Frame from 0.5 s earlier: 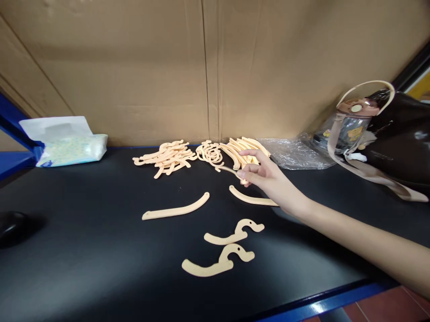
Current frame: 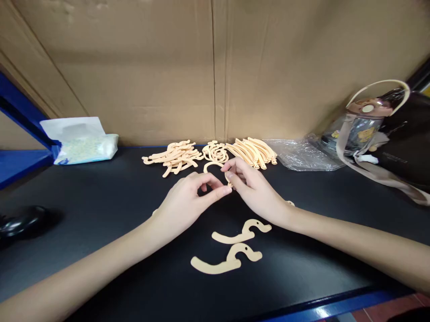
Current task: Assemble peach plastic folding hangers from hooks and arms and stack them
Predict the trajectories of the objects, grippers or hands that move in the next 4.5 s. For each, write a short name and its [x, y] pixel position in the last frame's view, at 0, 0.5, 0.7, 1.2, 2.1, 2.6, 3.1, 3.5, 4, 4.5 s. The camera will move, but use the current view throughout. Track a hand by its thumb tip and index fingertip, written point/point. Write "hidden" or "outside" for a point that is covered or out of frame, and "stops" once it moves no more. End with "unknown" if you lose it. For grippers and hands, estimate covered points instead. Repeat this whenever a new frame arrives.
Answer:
peach plastic hanger hook: [219, 165] [223, 171] [225, 175] [226, 175] [226, 178] [216, 181] [215, 183] [217, 180] stops
long peach hanger arm: [156, 213] [156, 213] [156, 213] [198, 202] [201, 200] [199, 201] [199, 200] [199, 200] [197, 200] [195, 200]
left hand: [230, 188]/[222, 194] [218, 191]/[213, 193] [218, 192]/[214, 193] [215, 200]/[203, 193] [216, 196]/[209, 200] [213, 198]/[208, 199] [214, 197]/[209, 198] [215, 198]/[212, 197] [217, 201]/[218, 198] [217, 200]/[218, 197]
right hand: [228, 174]/[223, 173] [221, 193]/[215, 188] [220, 197]/[218, 194] [223, 195]/[220, 192] [224, 194]/[218, 194] [223, 191]/[214, 193] [220, 194]/[213, 191] [221, 194]/[213, 189] [221, 192]/[216, 191] [221, 192]/[217, 189]

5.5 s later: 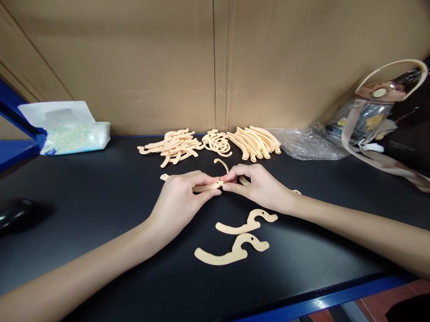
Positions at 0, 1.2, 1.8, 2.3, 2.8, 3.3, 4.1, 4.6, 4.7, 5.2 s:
peach plastic hanger hook: [225, 166] [231, 164] [229, 159] [224, 159] [216, 159] [221, 160] [224, 167] stops
long peach hanger arm: [197, 189] [201, 187] [199, 190] [196, 208] [186, 215] [187, 212] [191, 215] [188, 216] [188, 217] [187, 221]
long peach hanger arm: [296, 191] [296, 191] [296, 191] [296, 191] [267, 191] [258, 188] [253, 190] [250, 191] stops
left hand: [219, 188]/[219, 188] [220, 186]/[219, 190] [219, 189]/[215, 191] [221, 189]/[222, 194] [217, 180]/[214, 184] [222, 178]/[219, 188] [225, 178]/[228, 189] [226, 182]/[230, 192] [226, 182]/[230, 191] [226, 188]/[228, 194]
right hand: [223, 186]/[220, 187] [222, 188]/[217, 186] [223, 188]/[225, 186] [222, 192]/[225, 189] [244, 173]/[250, 171] [242, 191]/[247, 191] [238, 199]/[240, 198] [237, 202]/[239, 199] stops

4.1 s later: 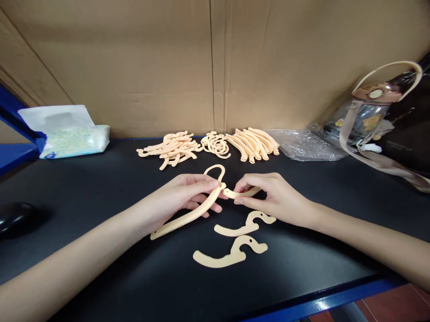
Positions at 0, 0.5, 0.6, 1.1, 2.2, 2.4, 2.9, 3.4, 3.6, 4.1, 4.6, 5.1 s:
peach plastic hanger hook: [222, 169] [224, 174] [223, 173] [222, 172] [221, 170] [217, 167] [227, 174] [224, 168] [226, 171] [230, 173] [224, 172] [223, 169]
long peach hanger arm: [189, 217] [187, 218] [187, 220] [186, 224] [188, 228] [187, 228] [199, 232] [189, 231] [189, 230] [194, 233] [187, 232] [187, 229]
long peach hanger arm: [251, 192] [248, 193] [248, 193] [247, 193] [252, 189] [251, 190] [252, 186] [250, 190] [249, 192] [253, 184] [248, 192] [249, 190]
left hand: [223, 181]/[226, 191] [224, 184]/[228, 194] [224, 185]/[228, 193] [224, 191]/[227, 197] [225, 188]/[227, 193] [224, 186]/[223, 195] [233, 199]/[232, 204] [228, 186]/[231, 192] [228, 188]/[230, 194] [234, 196]/[237, 202] [227, 186]/[228, 195] [227, 187]/[228, 195]

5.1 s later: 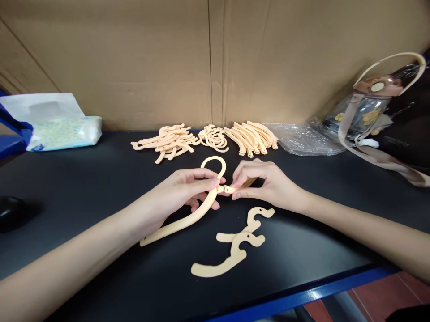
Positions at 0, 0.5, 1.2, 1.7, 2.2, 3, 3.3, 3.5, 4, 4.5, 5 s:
peach plastic hanger hook: [222, 162] [226, 165] [224, 162] [226, 159] [227, 159] [224, 154] [240, 152] [241, 152] [248, 157] [238, 158] [240, 161]
long peach hanger arm: [184, 223] [184, 222] [191, 219] [206, 206] [206, 205] [212, 198] [219, 189] [220, 188] [211, 185] [216, 184] [211, 200]
long peach hanger arm: [248, 182] [248, 186] [248, 186] [249, 186] [249, 186] [253, 184] [255, 177] [256, 177] [261, 181] [265, 176] [256, 184]
left hand: [226, 181]/[226, 188] [229, 183]/[229, 187] [227, 187]/[223, 191] [229, 183]/[221, 193] [228, 183]/[222, 192] [224, 182]/[229, 178] [220, 185]/[226, 186] [219, 187]/[224, 188] [210, 184]/[216, 186] [215, 186]/[221, 184] [227, 201]/[226, 195]
right hand: [232, 199]/[235, 194] [231, 203]/[235, 200] [231, 202]/[235, 198] [229, 201]/[234, 196] [228, 199]/[233, 197] [233, 187]/[239, 187] [243, 178]/[250, 178] [244, 178]/[250, 177] [246, 189]/[244, 186] [247, 181]/[245, 179] [243, 186]/[247, 184]

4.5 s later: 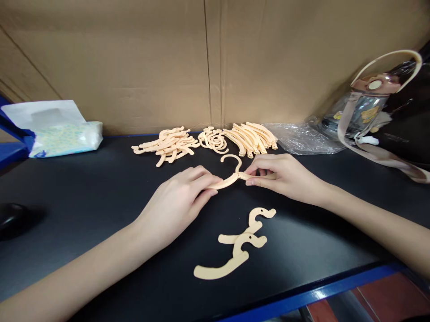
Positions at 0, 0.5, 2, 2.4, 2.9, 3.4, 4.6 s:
peach plastic hanger hook: [238, 159] [239, 162] [238, 160] [237, 160] [235, 159] [246, 171] [244, 171]
long peach hanger arm: [216, 186] [212, 202] [231, 187] [224, 194] [213, 201] [225, 204] [221, 205]
long peach hanger arm: [265, 177] [257, 185] [262, 190] [264, 183] [276, 185] [285, 192] [282, 189]
peach S-shaped hanger extension: [252, 226] [252, 226] [229, 212] [221, 227] [175, 191] [185, 197] [180, 205]
left hand: [216, 188]/[222, 186] [227, 203]/[226, 197] [241, 222]/[243, 202] [239, 221]/[219, 216] [193, 187]/[170, 200] [206, 206]/[179, 207] [198, 207]/[187, 206]
right hand: [247, 182]/[245, 180] [243, 188]/[247, 185] [242, 201]/[250, 213] [241, 195]/[248, 216] [217, 205]/[214, 196] [220, 210]/[225, 206] [216, 211]/[223, 207]

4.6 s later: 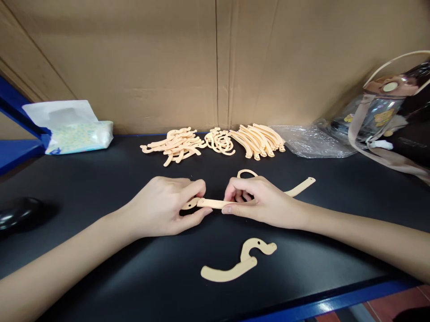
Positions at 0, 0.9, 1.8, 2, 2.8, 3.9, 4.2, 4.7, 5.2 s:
peach plastic hanger hook: [252, 173] [248, 173] [225, 183] [226, 181] [207, 185] [195, 182] stops
long peach hanger arm: [228, 206] [218, 208] [207, 197] [206, 193] [183, 197] [172, 184] stops
long peach hanger arm: [292, 192] [273, 197] [257, 209] [245, 213] [226, 214] [230, 214] [224, 212] [222, 215] [234, 215]
peach S-shaped hanger extension: [187, 205] [202, 191] [202, 176] [210, 171] [193, 175] [189, 170] [189, 170] stops
peach S-shaped hanger extension: [245, 263] [245, 263] [245, 263] [245, 263] [272, 223] [259, 195] [257, 200] [259, 203] [264, 205]
left hand: [205, 207]/[194, 206] [198, 194]/[202, 194] [196, 183]/[200, 179] [199, 184]/[208, 177] [195, 186]/[198, 180] [224, 216]/[225, 220] [222, 213]/[225, 222] [230, 216]/[233, 214] [234, 218]/[237, 222]
right hand: [223, 212]/[231, 208] [262, 200]/[269, 188] [251, 214]/[232, 206] [246, 215]/[224, 209] [276, 201]/[276, 219] [258, 195]/[260, 198] [255, 206]/[257, 205] [250, 211]/[253, 214] [251, 217]/[258, 220]

